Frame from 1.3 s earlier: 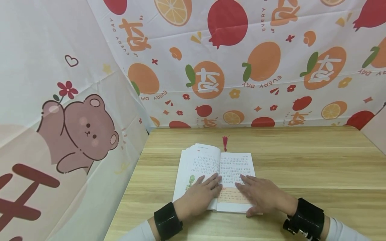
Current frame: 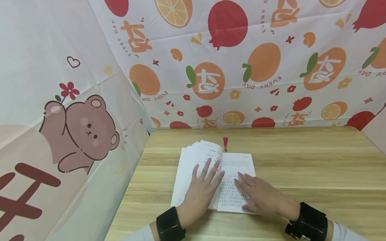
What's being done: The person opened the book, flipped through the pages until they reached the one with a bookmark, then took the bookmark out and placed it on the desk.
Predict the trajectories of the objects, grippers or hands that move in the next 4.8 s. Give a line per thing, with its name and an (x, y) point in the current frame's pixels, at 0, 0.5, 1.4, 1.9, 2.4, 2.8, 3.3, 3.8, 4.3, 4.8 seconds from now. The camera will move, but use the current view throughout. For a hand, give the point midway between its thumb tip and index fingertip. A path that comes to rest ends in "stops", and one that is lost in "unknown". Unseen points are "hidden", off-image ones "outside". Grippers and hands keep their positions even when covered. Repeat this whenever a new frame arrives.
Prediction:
left hand: (207, 182) (208, 192) (208, 192) (211, 196) (216, 195) (212, 183) (207, 196) (209, 197) (208, 196) (216, 199)
right hand: (228, 195) (232, 203) (232, 204) (231, 200) (220, 186) (226, 190) (233, 203) (233, 202) (233, 201) (233, 193)

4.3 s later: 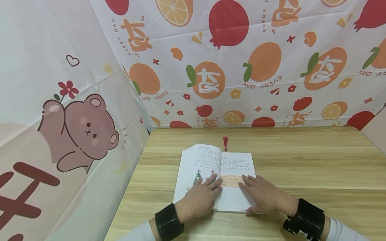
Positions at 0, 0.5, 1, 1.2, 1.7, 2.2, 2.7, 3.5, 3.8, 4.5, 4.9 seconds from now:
left hand: (209, 195) (216, 198) (212, 183) (211, 186) (209, 194) (211, 195) unknown
right hand: (233, 201) (233, 193) (227, 176) (228, 189) (232, 202) (232, 203) (231, 203) (222, 186) (220, 177) (233, 203) (234, 203)

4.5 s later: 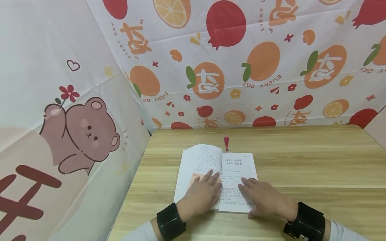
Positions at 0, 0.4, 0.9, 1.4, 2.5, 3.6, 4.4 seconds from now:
right hand: (234, 203) (235, 203) (234, 202) (235, 198) (231, 202) (233, 204) (229, 193)

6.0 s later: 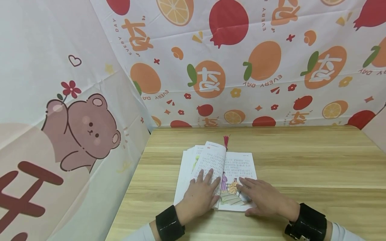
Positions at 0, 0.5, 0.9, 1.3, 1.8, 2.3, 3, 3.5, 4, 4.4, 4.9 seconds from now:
left hand: (210, 189) (213, 190) (212, 193) (208, 192) (210, 192) (210, 174) (208, 190) (207, 191) (208, 191) (210, 191) (218, 195)
right hand: (231, 202) (231, 201) (231, 201) (232, 200) (231, 172) (219, 194) (231, 201) (232, 201) (232, 201) (236, 198) (228, 186)

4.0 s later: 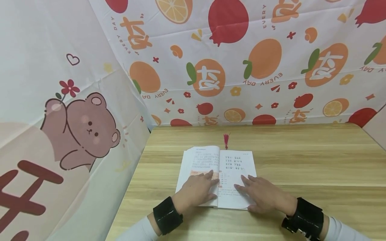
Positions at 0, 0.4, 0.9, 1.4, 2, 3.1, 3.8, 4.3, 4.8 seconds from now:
left hand: (208, 191) (210, 190) (218, 194) (208, 173) (206, 185) (209, 186) (210, 187) (214, 186) (212, 175)
right hand: (232, 200) (236, 197) (228, 185) (227, 188) (232, 198) (232, 197) (234, 185) (225, 170) (228, 196)

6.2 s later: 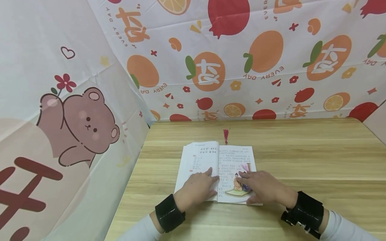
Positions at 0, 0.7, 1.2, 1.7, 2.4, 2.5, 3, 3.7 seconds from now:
left hand: (208, 187) (208, 187) (212, 189) (212, 178) (209, 185) stops
right hand: (232, 193) (234, 187) (238, 167) (224, 192) (228, 195) stops

